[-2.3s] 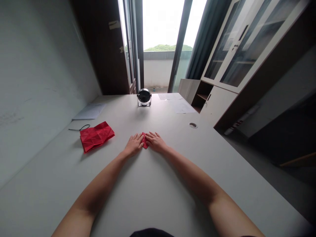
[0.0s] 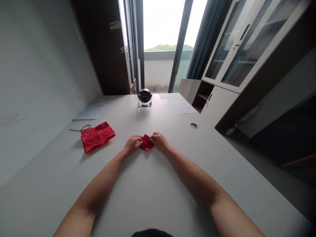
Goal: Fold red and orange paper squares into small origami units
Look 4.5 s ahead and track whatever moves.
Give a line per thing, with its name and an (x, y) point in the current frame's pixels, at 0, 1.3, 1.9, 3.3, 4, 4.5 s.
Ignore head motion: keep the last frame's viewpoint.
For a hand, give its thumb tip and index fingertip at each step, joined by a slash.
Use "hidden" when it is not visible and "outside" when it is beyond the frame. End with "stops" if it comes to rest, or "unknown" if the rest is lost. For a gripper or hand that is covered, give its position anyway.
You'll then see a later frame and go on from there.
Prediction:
small folded red paper: (147, 143) (148, 144) (149, 142) (147, 146) (150, 143) (145, 129)
left hand: (143, 142)/(144, 143) (144, 143)/(146, 138) (144, 143)/(146, 137) (143, 138)/(143, 140) (143, 137)/(142, 142) (139, 133)/(139, 135)
right hand: (150, 139)/(151, 142) (147, 141)/(152, 138) (154, 134)/(155, 135) (150, 137)/(150, 139) (154, 131)/(156, 137) (151, 135)/(150, 131)

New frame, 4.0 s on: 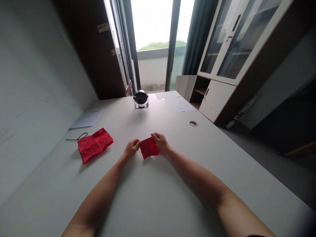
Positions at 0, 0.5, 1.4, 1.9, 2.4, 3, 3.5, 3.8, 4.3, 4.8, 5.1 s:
small folded red paper: (149, 147) (143, 133) (143, 135) (144, 138) (144, 138) (143, 145) (143, 147) (142, 145) (145, 144) stops
left hand: (141, 142)/(141, 146) (137, 138)/(137, 140) (139, 140)/(138, 138) (140, 141)/(140, 138) (141, 141)/(140, 137) (143, 142)/(143, 144) (142, 141)/(142, 143) (140, 139)/(141, 141) (141, 139)/(142, 143) (143, 141)/(145, 143) (143, 141)/(145, 143)
right hand: (152, 134)/(155, 140) (149, 139)/(148, 134) (149, 138)/(148, 137) (150, 139)/(149, 137) (148, 139)/(151, 140) (146, 144)/(146, 144) (146, 143)/(147, 146) (149, 137)/(152, 142) (146, 141)/(148, 143) (152, 134)/(153, 142) (150, 137)/(151, 144)

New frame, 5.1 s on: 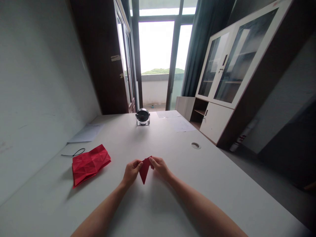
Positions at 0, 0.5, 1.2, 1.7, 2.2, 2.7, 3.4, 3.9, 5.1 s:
small folded red paper: (145, 169) (146, 170) (145, 169) (146, 165) (144, 163) (143, 160) (147, 167) (146, 173) (143, 169)
right hand: (150, 159)/(151, 167) (149, 160)/(150, 167) (153, 155)/(153, 165) (150, 159)/(151, 166) (148, 162)/(148, 166) (148, 162)/(148, 166) (148, 168)/(148, 168) (149, 169)/(146, 168) (148, 162)/(147, 161)

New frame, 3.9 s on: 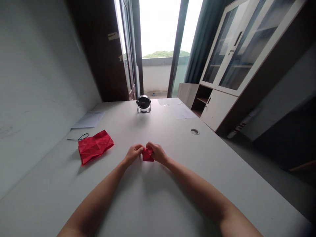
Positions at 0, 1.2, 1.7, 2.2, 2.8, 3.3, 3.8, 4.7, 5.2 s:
small folded red paper: (148, 155) (145, 151) (147, 143) (146, 144) (145, 146) (146, 150) (145, 150) (145, 152) (149, 151)
left hand: (145, 148)/(146, 151) (142, 145)/(142, 147) (142, 145)/(139, 141) (142, 146)/(142, 144) (141, 145)/(141, 143) (144, 148)/(146, 147) (142, 145)/(144, 147) (144, 147)/(144, 149) (145, 148)/(145, 153)
right hand: (150, 151)/(147, 150) (149, 145)/(148, 144) (154, 140)/(152, 141) (153, 143)/(151, 142) (149, 144)/(150, 142) (148, 145)/(148, 146) (147, 148)/(147, 149) (148, 145)/(150, 150) (149, 143)/(151, 148)

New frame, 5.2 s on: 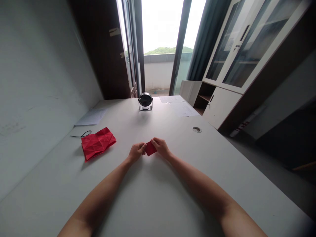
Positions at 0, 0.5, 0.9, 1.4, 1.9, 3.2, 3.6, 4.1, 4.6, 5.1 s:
small folded red paper: (151, 148) (150, 147) (150, 146) (149, 140) (150, 141) (147, 143) stops
left hand: (147, 145)/(147, 151) (147, 145)/(147, 150) (147, 145)/(146, 149) (145, 143)/(146, 145) (147, 146)/(148, 148) (146, 144)/(146, 142) (145, 143)/(146, 143) (144, 142)/(145, 144) stops
right hand: (151, 140)/(153, 145) (150, 142)/(151, 147) (152, 140)/(153, 146) (154, 139)/(152, 141) (154, 139)/(153, 139) (150, 142)/(151, 144) (150, 142)/(152, 146) (150, 142)/(152, 147) (151, 142)/(151, 144) (150, 143)/(148, 144)

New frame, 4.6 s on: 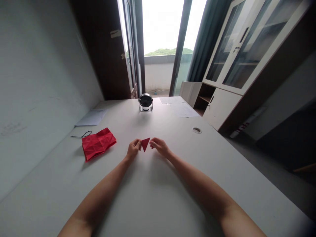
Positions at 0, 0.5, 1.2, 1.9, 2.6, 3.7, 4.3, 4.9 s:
right hand: (151, 142)/(151, 145) (150, 144)/(149, 145) (151, 142)/(150, 144) (149, 144)/(150, 145) (149, 144)/(149, 146) (148, 149)/(147, 143) stops

